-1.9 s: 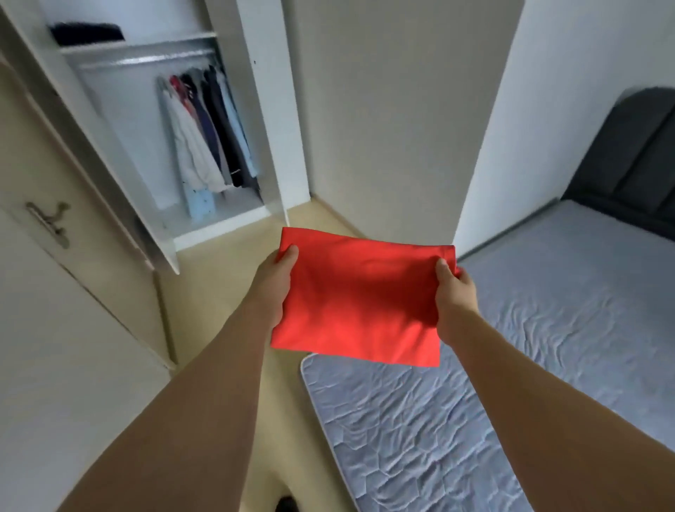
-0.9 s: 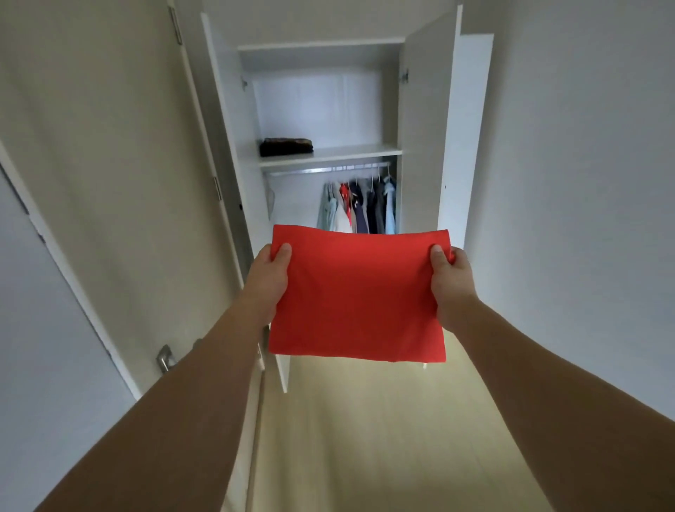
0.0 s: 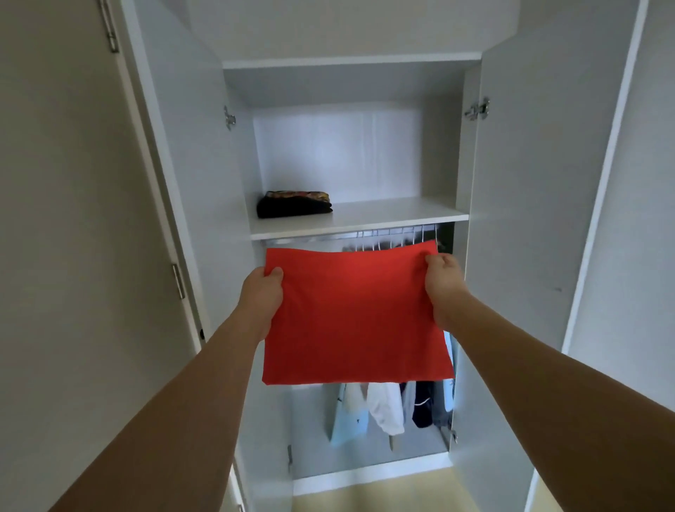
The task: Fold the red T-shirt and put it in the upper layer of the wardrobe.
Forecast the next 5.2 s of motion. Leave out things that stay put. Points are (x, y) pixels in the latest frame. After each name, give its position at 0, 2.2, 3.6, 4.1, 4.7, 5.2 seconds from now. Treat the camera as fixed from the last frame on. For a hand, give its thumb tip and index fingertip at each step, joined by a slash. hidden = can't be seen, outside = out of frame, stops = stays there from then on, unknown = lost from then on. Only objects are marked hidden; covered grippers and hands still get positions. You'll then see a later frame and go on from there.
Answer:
red folded T-shirt: (356, 315) (300, 188) (298, 176) hidden hidden hidden
left hand: (276, 266)/(282, 270) (270, 187)/(266, 189) (386, 170)/(387, 163) (458, 206)/(465, 199) (586, 241)/(594, 238) outside
right hand: (433, 258)/(424, 258) (319, 188)/(321, 188) (417, 168)/(424, 158) (473, 220)/(482, 212) (662, 287)/outside outside

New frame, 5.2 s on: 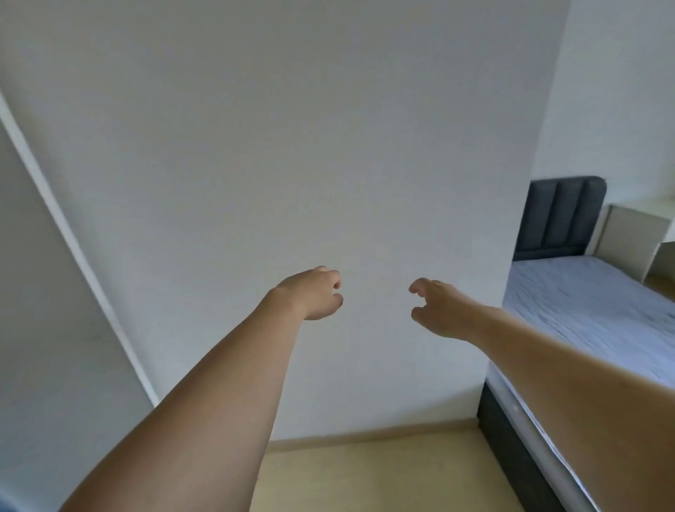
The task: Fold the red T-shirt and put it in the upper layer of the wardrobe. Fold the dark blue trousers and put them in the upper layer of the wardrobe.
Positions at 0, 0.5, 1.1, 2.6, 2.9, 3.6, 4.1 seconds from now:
left hand: (339, 290)/(337, 282) (472, 356)/(466, 346) (645, 403)/(623, 392) outside outside outside outside
right hand: (418, 305)/(410, 285) (559, 384)/(540, 360) outside outside outside outside outside

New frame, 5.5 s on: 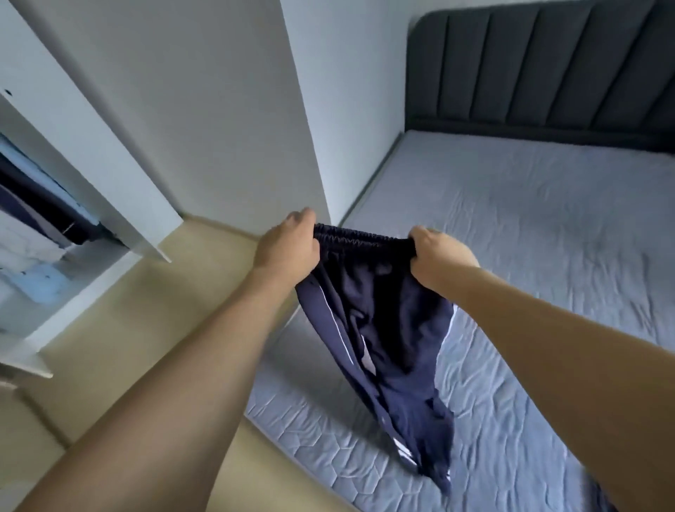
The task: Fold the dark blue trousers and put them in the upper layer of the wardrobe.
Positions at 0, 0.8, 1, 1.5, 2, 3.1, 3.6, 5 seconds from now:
dark blue trousers with white side stripes: (388, 338) (463, 390) (531, 468) (463, 343) (438, 323) (429, 327) (431, 332) (455, 289)
left hand: (304, 236)/(305, 229) (247, 67)/(266, 49) outside (410, 194)/(403, 196) (419, 244)/(424, 230) (402, 267)/(400, 266) (419, 270)/(411, 271) (435, 242)/(429, 238)
right hand: (424, 257)/(416, 247) (638, 172)/(611, 205) outside (547, 254)/(525, 264) (485, 256)/(494, 239) (456, 318)/(462, 306) (469, 304)/(487, 300) (493, 264)/(497, 272)

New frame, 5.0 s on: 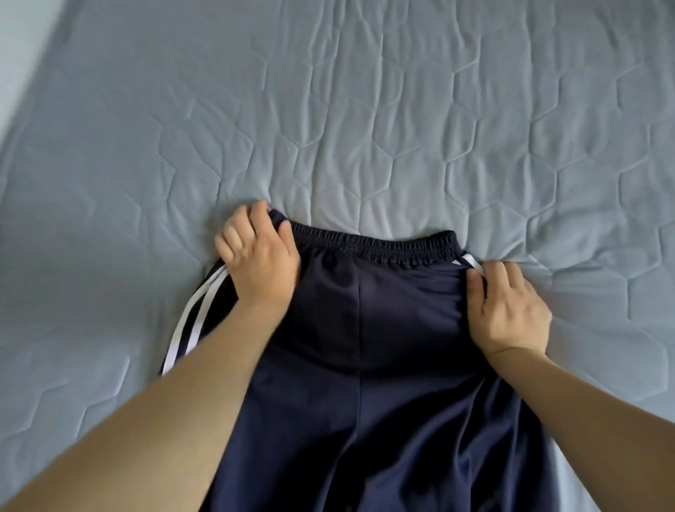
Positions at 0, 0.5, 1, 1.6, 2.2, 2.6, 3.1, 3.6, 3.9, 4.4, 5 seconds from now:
dark blue trousers with white side stripes: (364, 417) (359, 438) outside outside outside outside outside hidden outside outside outside
left hand: (281, 224)/(261, 211) (342, 506)/(336, 441) (334, 508)/(323, 448) outside outside outside outside unknown
right hand: (473, 269)/(484, 282) (480, 260)/(495, 263) outside outside outside outside outside outside outside outside outside

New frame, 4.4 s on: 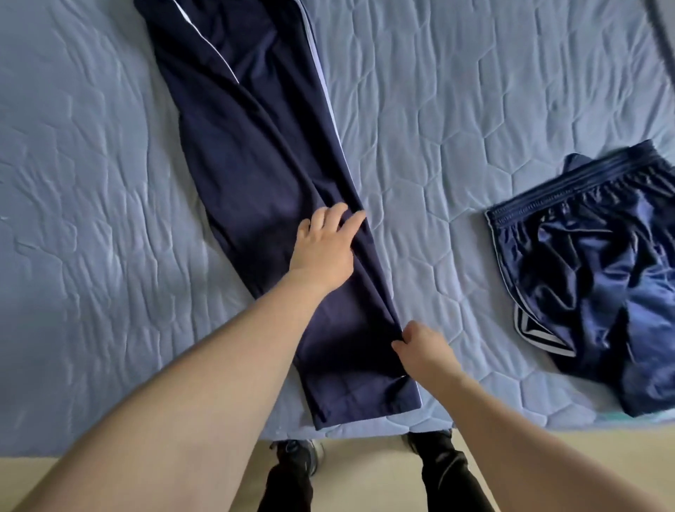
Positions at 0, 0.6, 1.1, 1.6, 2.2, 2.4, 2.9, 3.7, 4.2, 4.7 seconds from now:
dark blue trousers with white side stripes: (269, 169) (283, 182) (281, 188) (282, 176) (262, 113) (272, 98) (270, 108) (280, 130) (281, 168) (291, 157)
left hand: (343, 247)/(360, 210) (304, 374)/(299, 377) (255, 269)/(252, 256) (223, 92)/(209, 73) outside outside outside (310, 131)/(294, 147) (325, 139)/(321, 150) (235, 34)/(219, 34)
right hand: (399, 341)/(407, 345) (424, 379)/(419, 378) (357, 255)/(366, 237) (293, 87)/(291, 51) (308, 64)/(308, 34) (306, 59)/(305, 30) (307, 56)/(307, 28) (308, 35)/(314, 29) (305, 39)/(302, 50) (310, 65)/(318, 31)

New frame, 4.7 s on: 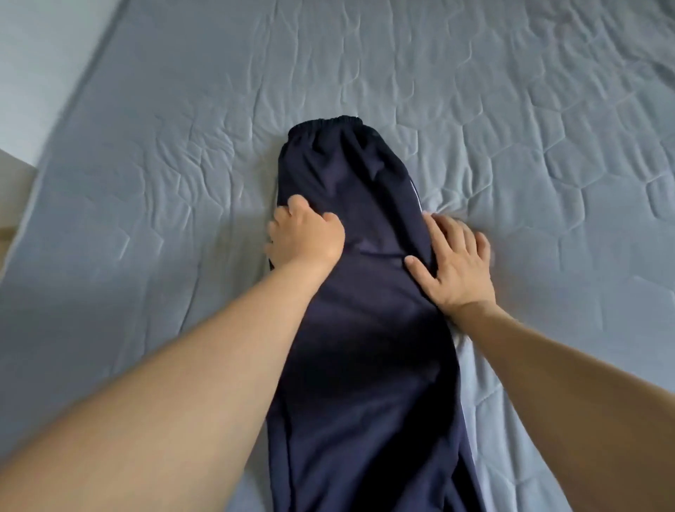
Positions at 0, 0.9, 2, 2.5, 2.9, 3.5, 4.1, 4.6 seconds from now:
dark blue trousers with white side stripes: (364, 364) (357, 299) (358, 379) (358, 409) (363, 408) (365, 409) outside outside
left hand: (323, 212)/(303, 205) (387, 166)/(388, 143) (338, 432)/(311, 383) outside outside outside outside unknown
right hand: (408, 252)/(422, 211) (410, 233)/(422, 212) (423, 454)/(429, 460) outside outside outside unknown

